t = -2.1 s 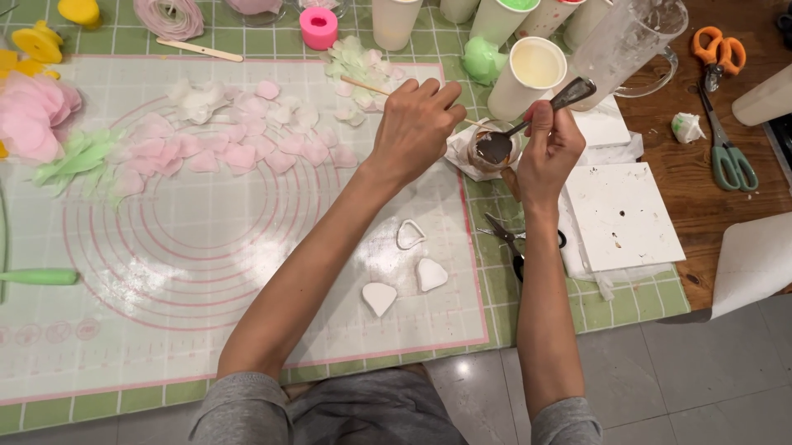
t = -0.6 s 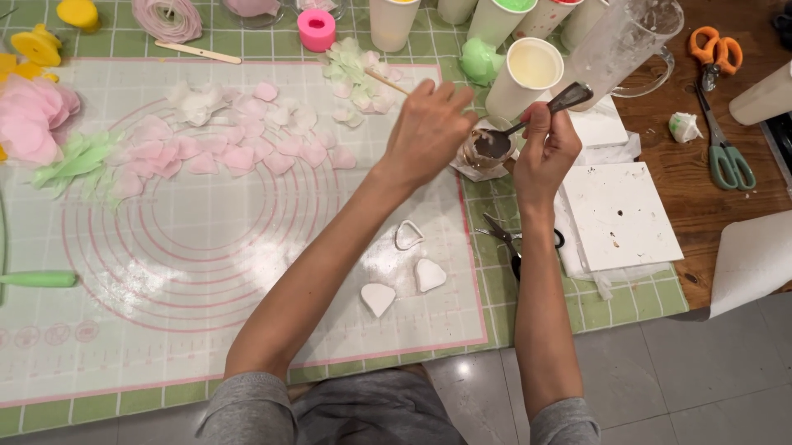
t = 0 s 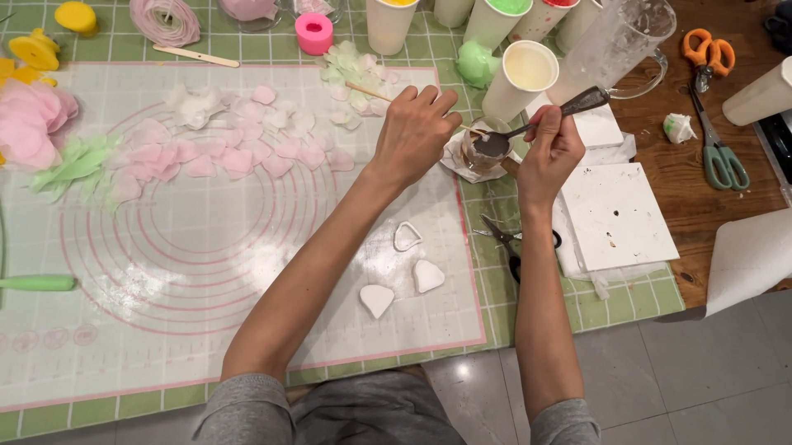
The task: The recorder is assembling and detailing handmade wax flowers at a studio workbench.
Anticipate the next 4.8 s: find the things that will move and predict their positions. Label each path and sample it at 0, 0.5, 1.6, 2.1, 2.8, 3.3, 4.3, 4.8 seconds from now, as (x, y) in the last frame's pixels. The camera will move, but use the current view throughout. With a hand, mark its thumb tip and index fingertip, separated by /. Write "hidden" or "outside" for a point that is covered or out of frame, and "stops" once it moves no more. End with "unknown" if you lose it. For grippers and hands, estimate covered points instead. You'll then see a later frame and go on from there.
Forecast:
metal spoon: (536, 122) (535, 124) (557, 125) (563, 125) (564, 138) (551, 135) (556, 135) (558, 138)
thin wooden stick: (384, 99) (387, 102) (408, 91) (419, 85) (412, 86) (395, 162) (423, 164) (426, 165)
left hand: (435, 130)/(445, 128) (435, 132)/(444, 133) (451, 132)/(448, 134) (453, 129)/(452, 131) (451, 126)/(450, 129) (458, 153)/(458, 153) (470, 165)/(473, 164) (473, 164)/(475, 164)
right hand: (555, 108)/(531, 126) (552, 108)/(530, 125) (582, 115)/(559, 124) (594, 119)/(568, 127) (591, 132)/(572, 142) (562, 122)/(543, 138) (565, 122)/(545, 143) (570, 123)/(548, 147)

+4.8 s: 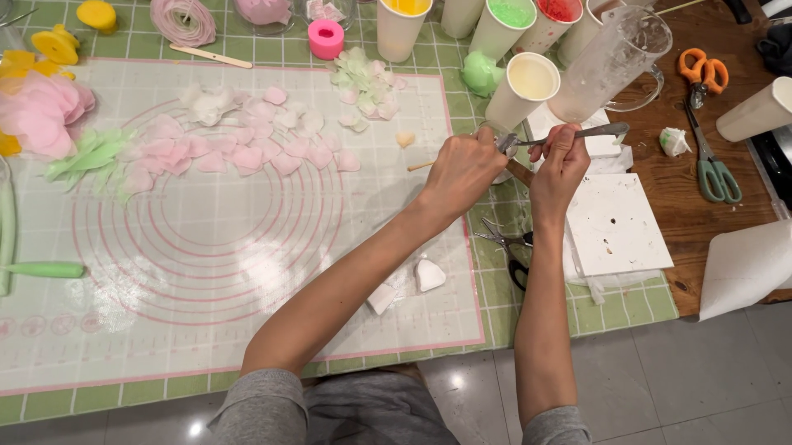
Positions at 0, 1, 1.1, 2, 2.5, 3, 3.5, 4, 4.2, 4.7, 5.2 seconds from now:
thin wooden stick: (429, 163) (415, 158) (414, 159) (418, 172) (431, 182) (430, 178) (430, 171) (418, 154) (423, 162) (431, 169) (419, 152)

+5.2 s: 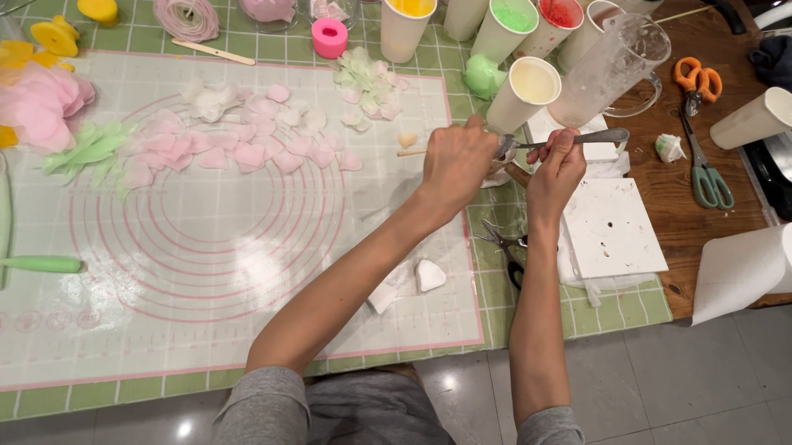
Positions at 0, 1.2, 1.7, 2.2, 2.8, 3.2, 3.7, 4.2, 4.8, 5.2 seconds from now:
thin wooden stick: (422, 151) (419, 166) (425, 172) (441, 163) (443, 114) (463, 87) (466, 70) (455, 82) (484, 76) (492, 93)
left hand: (477, 160)/(476, 155) (475, 161)/(475, 163) (476, 162)/(477, 165) (490, 159)/(491, 157) (485, 145)/(492, 138) (489, 140)/(493, 133) (492, 127)/(494, 125) (494, 120)/(498, 122) (515, 128)/(511, 130) (508, 147)/(506, 148)

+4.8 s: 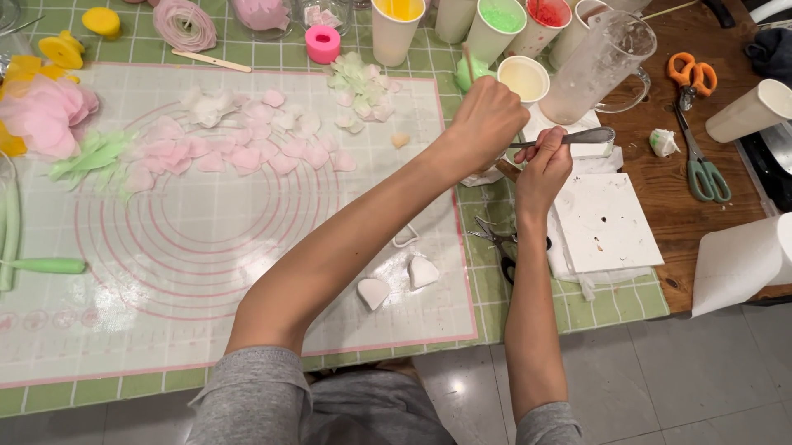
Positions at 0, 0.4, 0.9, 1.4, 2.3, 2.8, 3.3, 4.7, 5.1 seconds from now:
thin wooden stick: (470, 72) (480, 88) (474, 74) (461, 66) (470, 75) (413, 117) (412, 134) hidden (414, 207)
left hand: (503, 122)/(500, 125) (498, 142)/(496, 143) (504, 125)/(500, 130) (493, 117)/(493, 118) (500, 125)/(497, 126) (462, 137)/(468, 136) (470, 156)/(468, 147) (469, 172)/(475, 166) (472, 169)/(476, 167)

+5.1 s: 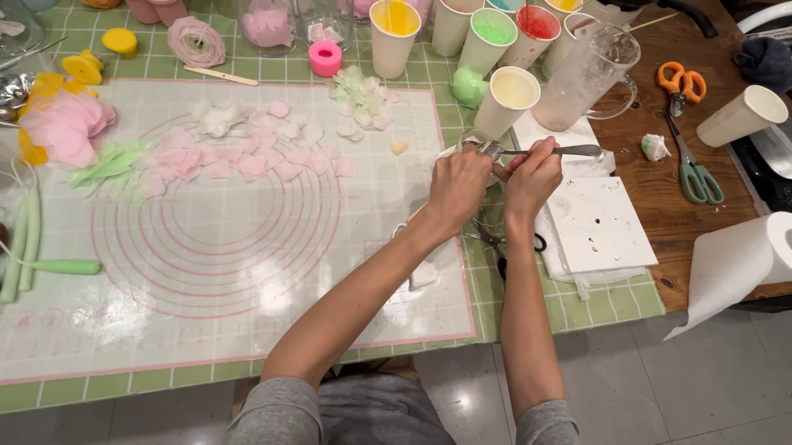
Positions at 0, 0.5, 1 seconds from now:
left hand: (473, 173)/(476, 172) (468, 165)/(464, 161) (469, 176)/(471, 171)

